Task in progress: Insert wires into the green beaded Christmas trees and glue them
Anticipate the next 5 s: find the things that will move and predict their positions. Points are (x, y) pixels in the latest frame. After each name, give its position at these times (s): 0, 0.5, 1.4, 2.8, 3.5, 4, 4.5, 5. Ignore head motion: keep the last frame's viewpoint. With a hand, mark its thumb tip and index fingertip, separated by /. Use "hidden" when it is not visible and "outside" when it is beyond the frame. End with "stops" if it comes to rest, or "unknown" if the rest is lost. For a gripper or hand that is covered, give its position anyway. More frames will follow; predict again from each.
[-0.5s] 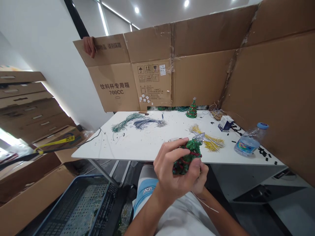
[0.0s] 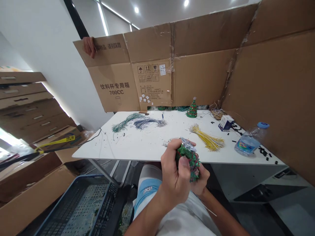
green beaded Christmas tree with star: (188, 161) (187, 158) (144, 155) (150, 141) stops
white hot glue gun: (166, 143) (165, 146) (163, 148) (172, 150) (171, 150) (173, 150) (177, 148) (177, 148)
left hand: (184, 158)/(190, 147) (186, 153)/(186, 140) (155, 149)/(148, 147) (153, 141)/(155, 133) (151, 143)/(155, 135) (151, 144)/(155, 135) stops
right hand: (198, 159)/(187, 161) (196, 157)/(180, 152) (166, 151)/(169, 145) (170, 154)/(165, 157) (170, 155)/(166, 159) (171, 155)/(169, 160) (175, 154)/(175, 160) (175, 154)/(174, 160)

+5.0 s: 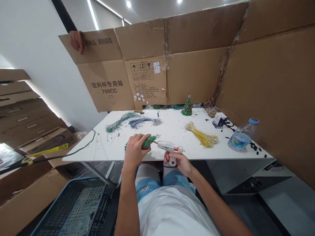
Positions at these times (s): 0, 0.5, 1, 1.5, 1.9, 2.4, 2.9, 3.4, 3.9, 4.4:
green beaded Christmas tree with star: (145, 142) (140, 139) (142, 149) (140, 151) (154, 157) (167, 156) (174, 158) (178, 158) (179, 158) (177, 155)
white hot glue gun: (170, 149) (170, 146) (162, 141) (160, 144) (157, 143) stops
left hand: (147, 145)/(151, 136) (145, 138)/(143, 131) (149, 143)/(144, 132) (148, 144)/(144, 134) (165, 152)/(161, 139) (178, 153)/(172, 140) (176, 156)/(178, 146) (180, 156)/(182, 154) (180, 153)/(182, 152) (176, 152)/(174, 148)
right hand: (169, 154)/(168, 160) (168, 149)/(162, 149) (160, 147)/(162, 144) (160, 151)/(164, 146) (171, 145)/(167, 146) (176, 146)/(165, 147) (179, 147)/(171, 151) (183, 147)/(174, 149) stops

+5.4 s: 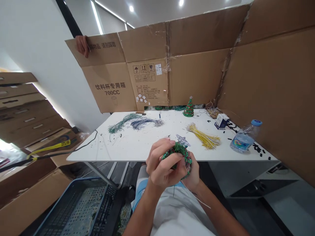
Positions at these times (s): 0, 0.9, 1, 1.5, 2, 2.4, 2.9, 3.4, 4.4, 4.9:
green beaded Christmas tree with star: (180, 158) (177, 156) (177, 155) (171, 151) (148, 141) (135, 134) (135, 137) stops
bundle of yellow wires: (203, 136) (203, 136) (203, 136) (203, 136) (203, 136) (203, 136) (203, 136) (196, 131) (211, 145) (197, 153)
left hand: (178, 157)/(182, 157) (172, 148)/(172, 147) (171, 147)/(172, 147) (169, 136)/(173, 138) (144, 128)/(146, 134) (136, 126)/(133, 128) (137, 130)/(133, 130) (131, 130)/(125, 129) (181, 122)/(179, 121) (184, 129)/(191, 121)

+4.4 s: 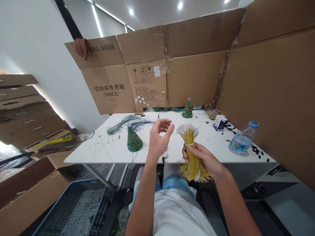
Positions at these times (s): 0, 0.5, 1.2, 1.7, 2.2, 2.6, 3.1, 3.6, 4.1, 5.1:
bundle of yellow wires: (192, 153) (179, 161) (182, 156) (179, 158) (177, 159) (179, 160) (176, 160) (177, 160) (177, 160) (174, 162)
left hand: (174, 126)/(172, 124) (175, 133)/(182, 125) (182, 141)/(177, 145) (177, 141)/(179, 134) (175, 142)/(181, 140) (184, 150)/(183, 149) (186, 149)/(191, 147) (187, 151)/(183, 152) (185, 149)/(186, 144) (183, 149)/(184, 135)
right hand: (187, 146)/(184, 149) (180, 153)/(180, 156) (190, 146)/(186, 150) (186, 151)/(182, 153) (179, 153)/(179, 158) (180, 152)/(180, 156) (179, 154)/(177, 153) (179, 153)/(179, 155) (179, 153)/(178, 152) (178, 152)/(178, 152)

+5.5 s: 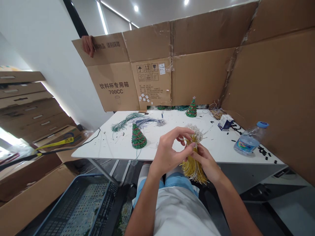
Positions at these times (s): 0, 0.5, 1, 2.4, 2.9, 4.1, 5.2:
bundle of yellow wires: (193, 154) (193, 154) (193, 154) (194, 160) (196, 161) (197, 173) (197, 174)
left hand: (194, 144)/(195, 135) (192, 144)/(194, 133) (194, 144)/(192, 133) (198, 146)/(193, 147) (193, 149)/(192, 153) (184, 138)/(179, 128) (194, 143)/(190, 148)
right hand: (187, 148)/(186, 149) (187, 148)/(187, 149) (188, 147)/(187, 148) (193, 143)/(188, 152) (189, 141)/(191, 153) (189, 141)/(189, 155) (189, 143)/(187, 157)

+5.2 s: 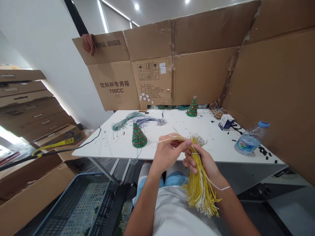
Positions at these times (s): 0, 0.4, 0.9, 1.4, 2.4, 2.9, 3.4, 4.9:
bundle of yellow wires: (199, 172) (198, 170) (197, 170) (196, 169) (201, 167) (206, 156) (219, 156) (194, 170)
few loose yellow wires: (176, 138) (176, 140) (168, 134) (148, 127) (176, 138) (192, 132) (195, 138) hidden
left hand: (196, 142)/(191, 147) (192, 139)/(191, 143) (178, 129)/(179, 134) (149, 122)/(150, 123) (181, 135)/(179, 137) (176, 138)/(169, 130) (176, 143)/(171, 134) (183, 136)/(186, 142)
right hand: (190, 142)/(189, 156) (189, 141)/(189, 157) (185, 142)/(185, 158) (183, 146)/(190, 163) (185, 151)/(186, 158) (196, 136)/(198, 141) (203, 136)/(209, 142) (188, 148)/(182, 154)

